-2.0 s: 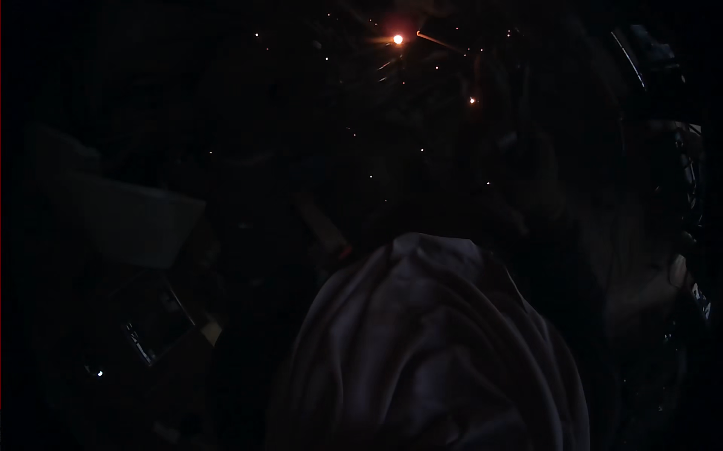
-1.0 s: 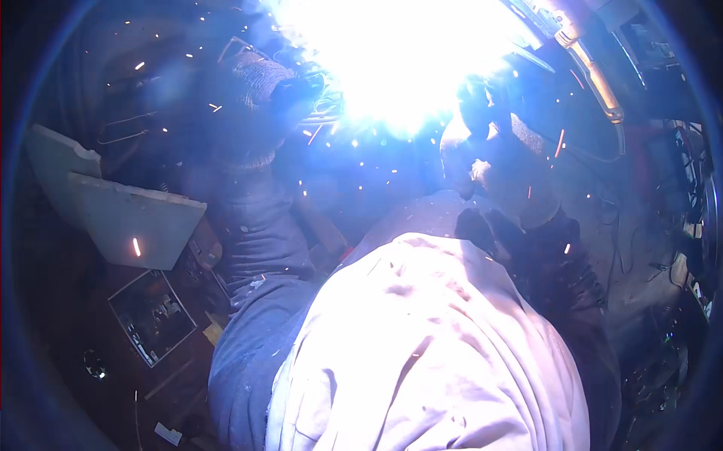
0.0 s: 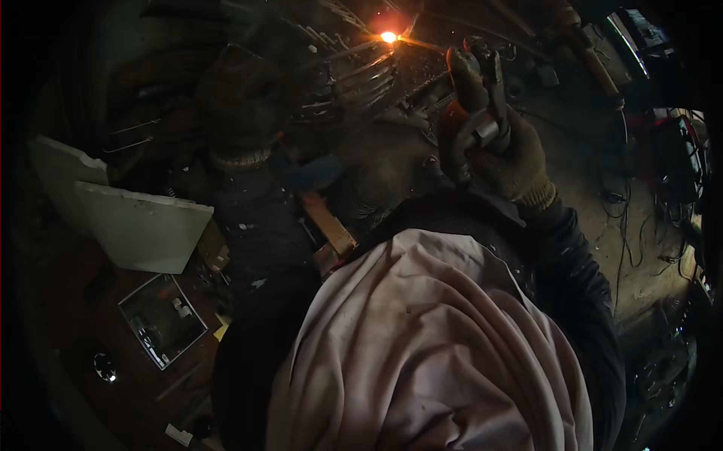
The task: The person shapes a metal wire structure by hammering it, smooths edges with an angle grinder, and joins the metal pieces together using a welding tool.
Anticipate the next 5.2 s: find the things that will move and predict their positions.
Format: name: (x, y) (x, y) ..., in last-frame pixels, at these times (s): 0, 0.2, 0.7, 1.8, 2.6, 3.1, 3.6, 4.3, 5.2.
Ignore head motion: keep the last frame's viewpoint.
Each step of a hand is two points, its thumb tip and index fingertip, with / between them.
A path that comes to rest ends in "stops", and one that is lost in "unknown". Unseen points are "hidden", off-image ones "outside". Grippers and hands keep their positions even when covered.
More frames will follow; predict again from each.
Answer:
curved metal wire cage: (348, 81) (326, 78) (307, 91) (314, 94) (347, 164) (372, 167) (381, 169) (393, 163) (381, 166)
welding electrode holder: (474, 107) (509, 89) (653, 161) hidden hidden hidden hidden hidden hidden
metal chipping hammer: hidden hidden (436, 20) (436, 20) (436, 20) (439, 31) (419, 102) (406, 115) (399, 115)
left hand: (286, 75)/(270, 76) (277, 78)/(263, 82) (243, 80)/(240, 87) (242, 95)/(231, 121) (319, 136)/(297, 159) (331, 136)/(330, 149) (344, 134)/(345, 144) (345, 131)/(347, 133) (340, 132)/(342, 141)
right hand: (469, 152)/(468, 109) (496, 137)/(506, 99) (644, 190)/(643, 166) unknown

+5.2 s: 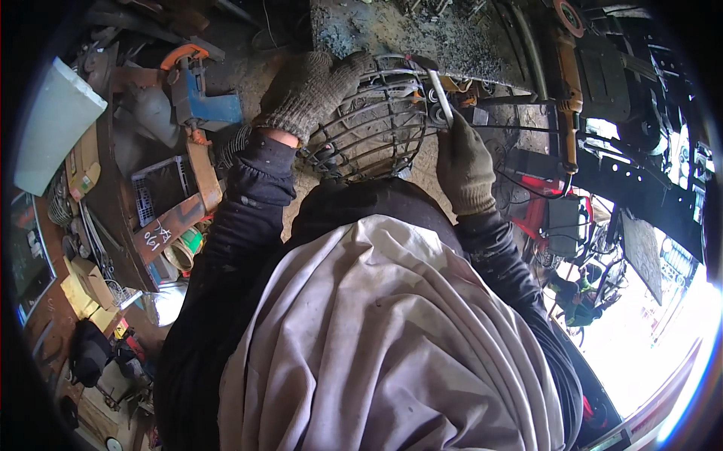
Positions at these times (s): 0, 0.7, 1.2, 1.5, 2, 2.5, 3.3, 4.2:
curved metal wire cage: (375, 118) (382, 107) (384, 104) (383, 104) (384, 104) (385, 102) (358, 110) (355, 104)
metal chipping hammer: (437, 87) (464, 88) (471, 87) (457, 87) (452, 90) (450, 93) (404, 75) (416, 63)
left hand: (364, 65)/(342, 74) (363, 91)/(345, 84) (368, 85)/(345, 87) (364, 83)/(342, 90) (366, 84)/(344, 88) (361, 82)/(336, 91) (337, 68)/(312, 82) (337, 64)/(311, 74)
right hand: (445, 133)/(456, 111) (460, 140)/(466, 123) (464, 137)/(472, 115) (461, 137)/(471, 113) (455, 136)/(463, 112) (453, 137)/(460, 114) (426, 132)/(430, 114) (430, 120)/(435, 104)

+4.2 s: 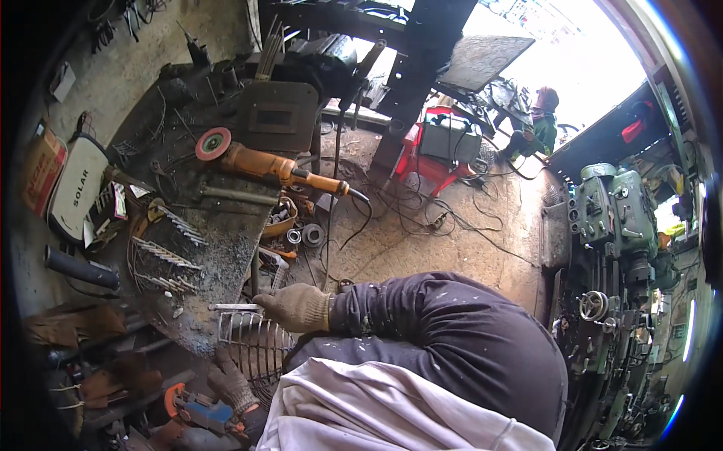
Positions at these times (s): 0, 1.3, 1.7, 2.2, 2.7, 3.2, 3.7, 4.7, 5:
curved metal wire cage: (254, 344) (252, 345) (257, 341) (258, 340) (249, 339) (248, 338) (226, 386) (196, 369) (193, 366)
metal chipping hammer: (229, 307) (240, 302) (236, 303) (234, 306) (235, 302) (237, 300) (235, 245) stops
left hand: (220, 347)/(224, 359) (218, 343)/(224, 349) (221, 340)/(226, 353) (229, 342)/(221, 349) (233, 346)/(231, 359) (236, 346)/(231, 359) (241, 398)/(228, 412) (201, 386)/(187, 396) (175, 395)/(170, 404)
right hand: (270, 316)/(262, 303) (283, 308)/(281, 301) (278, 311)/(273, 303) (275, 312)/(270, 302) (277, 303)/(270, 288) (281, 302)/(274, 288) (261, 249)/(262, 248) (262, 258)/(260, 252) (263, 258)/(262, 247)

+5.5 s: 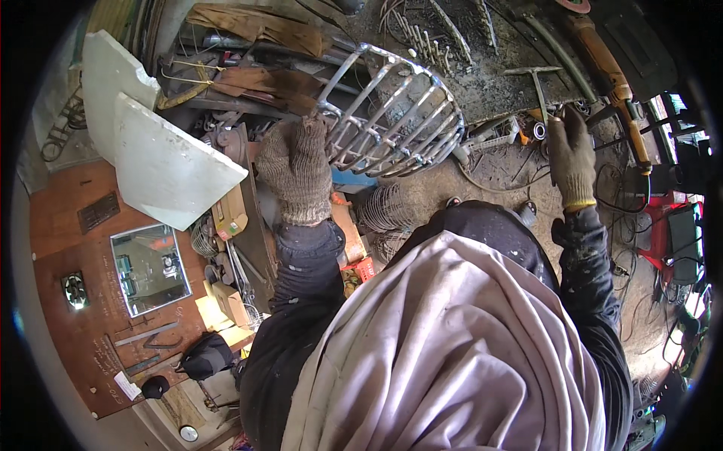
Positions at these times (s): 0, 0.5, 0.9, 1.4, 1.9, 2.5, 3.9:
curved metal wire cage: (390, 113) (381, 98) (384, 104) (387, 111) (379, 116) (403, 124) (433, 134)
left hand: (316, 120)/(310, 122) (284, 102)/(294, 89) (299, 113)/(287, 97) (336, 138)/(293, 116) (280, 125)/(296, 102) (319, 127)/(343, 102) (358, 145)/(392, 128)
right hand: (556, 120)/(567, 109) (545, 169)/(549, 139) (521, 171)/(520, 142) (515, 170)/(516, 145) (516, 181)/(512, 149) (518, 211)/(501, 159) (473, 183)/(458, 152)

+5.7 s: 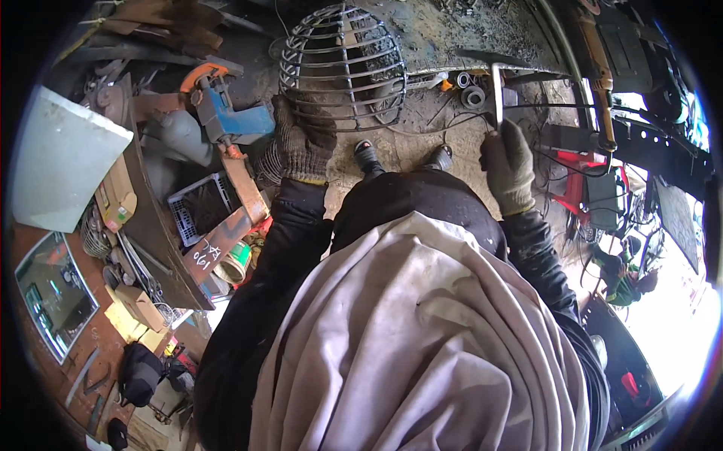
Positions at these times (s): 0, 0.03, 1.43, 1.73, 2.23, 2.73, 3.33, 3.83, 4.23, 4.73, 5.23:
metal chipping hammer: (496, 81) (490, 82) (472, 92) (460, 86) (450, 86) (465, 69) (446, 70) (466, 55) (441, 58) (470, 40) (454, 57)
left hand: (281, 102)/(294, 91) (283, 101)/(296, 91) (304, 89)/(316, 90) (301, 99)/(316, 97) (300, 91)/(319, 89) (301, 86)/(312, 102) (301, 84)/(315, 101) (300, 85)/(315, 96) (301, 87)/(315, 104) (302, 84)/(320, 98) (310, 93)/(315, 90)
right hand: (494, 130)/(490, 118) (489, 135)/(485, 122) (464, 130)/(466, 110) (456, 124)/(457, 106) (459, 124)/(457, 108) (457, 109)/(456, 91) (454, 112)/(453, 95) (457, 100)/(459, 81) (446, 102)/(450, 81) (452, 88)/(457, 67) (444, 96)/(449, 69)

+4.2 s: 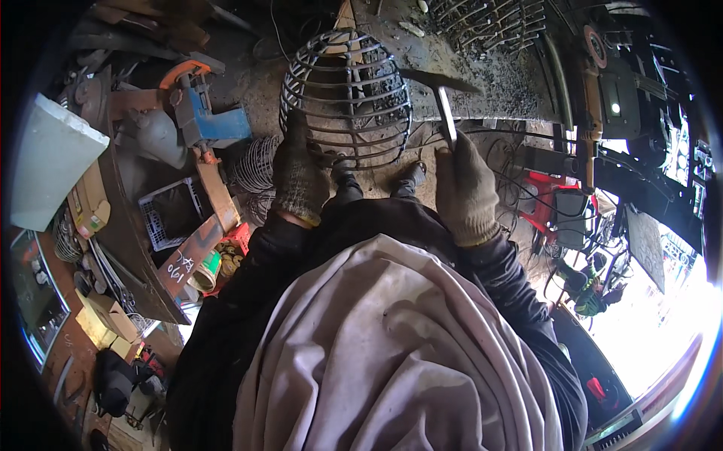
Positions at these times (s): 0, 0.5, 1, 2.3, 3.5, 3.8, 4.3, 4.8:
metal chipping hammer: (444, 101) (477, 87) (457, 102) (434, 72) (460, 62) (477, 83) (444, 85) (445, 100)
left hand: (295, 114)/(307, 133) (297, 111)/(313, 127) (302, 121)/(306, 114) (296, 118)/(314, 135) (296, 123)/(304, 122) (301, 119)/(302, 105) (309, 124)/(296, 104) (312, 131)/(294, 106)
right hand: (446, 153)/(451, 130) (454, 141)/(461, 117) (445, 147)/(453, 119) (444, 133)/(452, 111) (453, 128)/(460, 108) (465, 147)/(469, 126) (454, 144)/(465, 117) (452, 155)/(459, 128)

